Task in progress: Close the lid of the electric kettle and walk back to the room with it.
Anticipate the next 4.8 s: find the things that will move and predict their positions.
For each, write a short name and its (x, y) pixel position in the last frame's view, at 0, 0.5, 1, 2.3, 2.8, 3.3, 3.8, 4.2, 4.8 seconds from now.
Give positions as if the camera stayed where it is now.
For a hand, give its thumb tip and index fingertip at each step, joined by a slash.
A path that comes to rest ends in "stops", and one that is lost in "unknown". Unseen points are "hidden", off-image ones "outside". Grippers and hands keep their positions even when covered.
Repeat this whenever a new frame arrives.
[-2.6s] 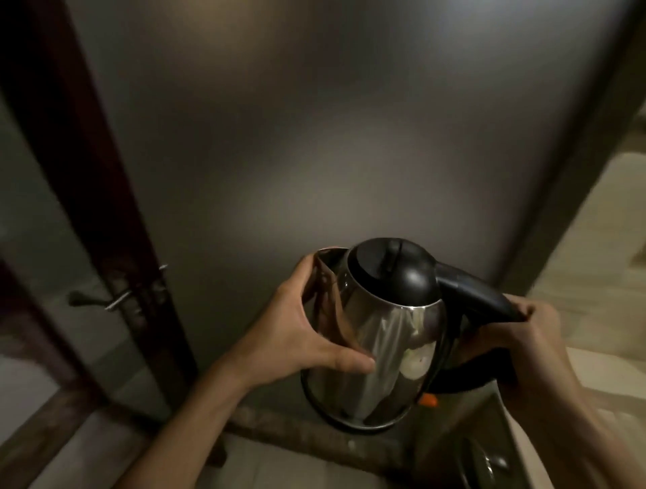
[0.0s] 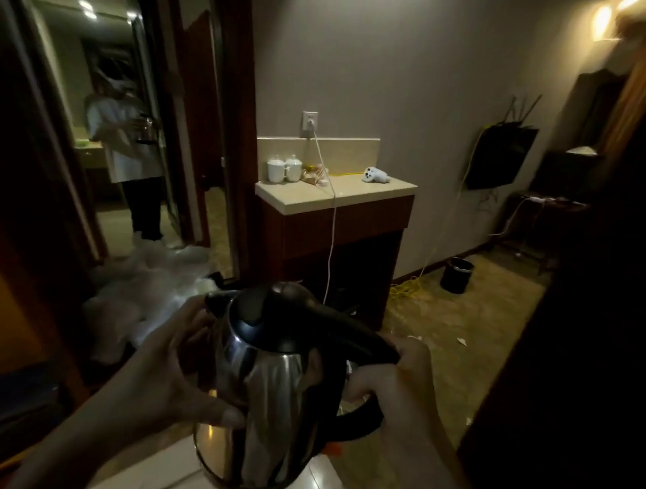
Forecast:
steel electric kettle: hidden hidden hidden (519, 185) (553, 181) (580, 179) (619, 178) (622, 178) (624, 176)

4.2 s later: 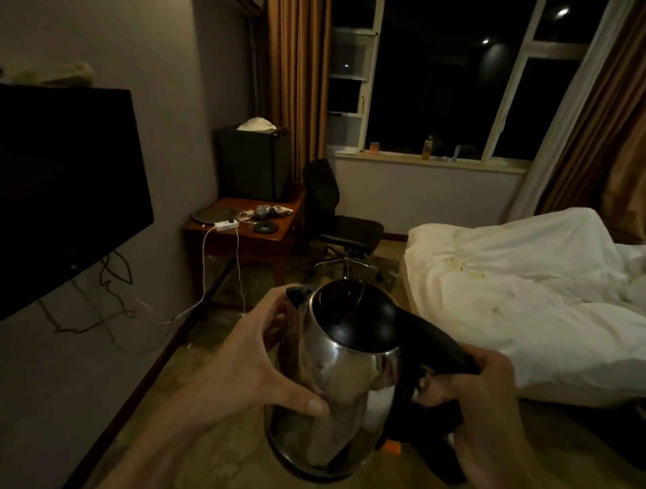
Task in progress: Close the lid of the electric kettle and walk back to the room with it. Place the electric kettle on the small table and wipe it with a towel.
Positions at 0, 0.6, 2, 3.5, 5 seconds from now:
steel electric kettle: (343, 375) (323, 223) (285, 170) (270, 206) (266, 208)
left hand: (321, 410)/(314, 293) (313, 226)/(307, 192) (285, 167)/(275, 156) (270, 203)/(255, 194) (265, 208)/(251, 199)
right hand: (420, 402)/(415, 379) (350, 220)/(345, 217) (301, 169)/(301, 163) (285, 206)/(281, 202) (280, 208)/(277, 203)

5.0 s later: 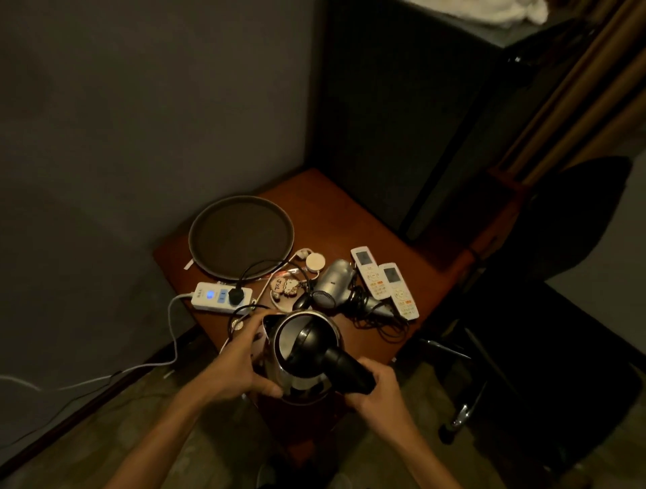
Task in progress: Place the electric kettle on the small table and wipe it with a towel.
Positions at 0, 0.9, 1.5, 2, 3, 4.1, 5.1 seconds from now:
steel electric kettle: (306, 356) (305, 343) stops
white towel: (485, 9) (485, 9) (485, 9) outside (214, 475) (278, 402) (291, 432)
left hand: (280, 393)/(277, 308) (414, 158)/(409, 133) (457, 79)/(449, 23) (406, 95)/(386, 32) (113, 363)/(129, 371) (255, 362)/(239, 349) (270, 396)/(254, 383)
right hand: (341, 397)/(339, 385) (412, 161)/(405, 143) outside outside (166, 338)/(160, 351) (328, 341)/(332, 316) (328, 339)/(332, 320)

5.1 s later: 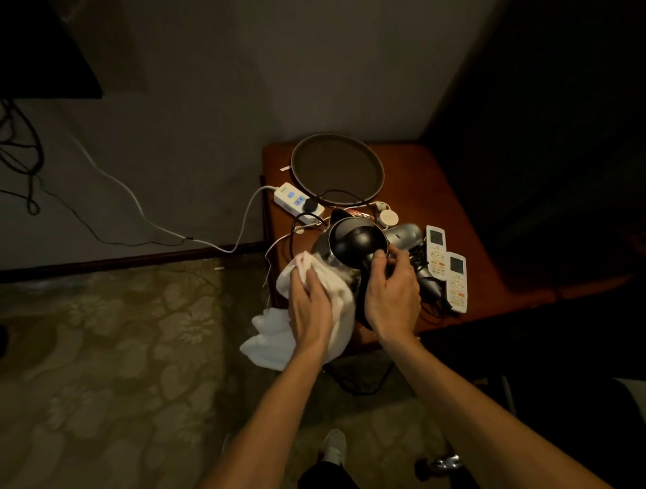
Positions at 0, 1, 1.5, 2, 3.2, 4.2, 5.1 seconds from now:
white towel: (308, 313) (506, 225) (529, 216) (395, 282) (401, 289) (400, 276) (416, 259)
left hand: (309, 269)/(299, 259) (553, 151)/(523, 102) (385, 249)/(342, 203) (393, 268)/(342, 205) (393, 270)/(337, 207) (392, 265)/(338, 206) (393, 269)/(340, 202)
right hand: (380, 249)/(389, 244) (479, 238)/(458, 235) (533, 182)/(521, 173) (393, 247)/(387, 248) (398, 270)/(387, 268) (385, 230)/(379, 236) (410, 223)/(398, 233)

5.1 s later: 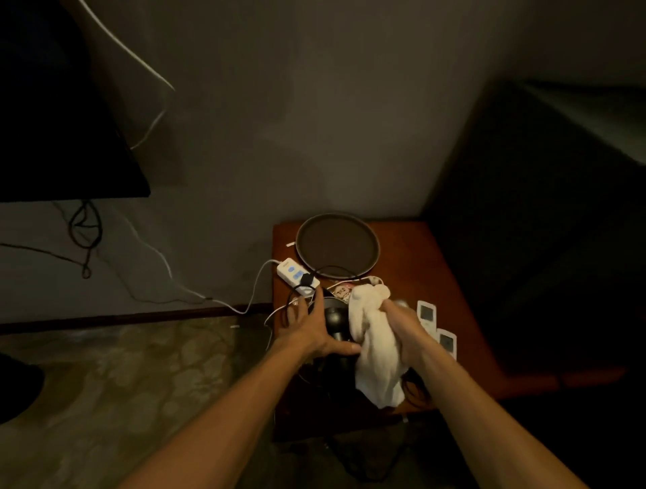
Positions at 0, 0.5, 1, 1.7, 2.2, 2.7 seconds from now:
white towel: (376, 343) (472, 264) (506, 245) (456, 232) (432, 244) (374, 269)
left hand: (358, 350)/(320, 285) (450, 301)/(446, 289) (473, 238)/(480, 228) (436, 228)/(437, 220) (402, 259)/(400, 256) (351, 331)/(357, 314)
right hand: (380, 307)/(371, 314) (537, 189)/(518, 187) (498, 247)/(525, 229) (447, 220)/(450, 215) (421, 267)/(428, 259) (374, 389)/(369, 375)

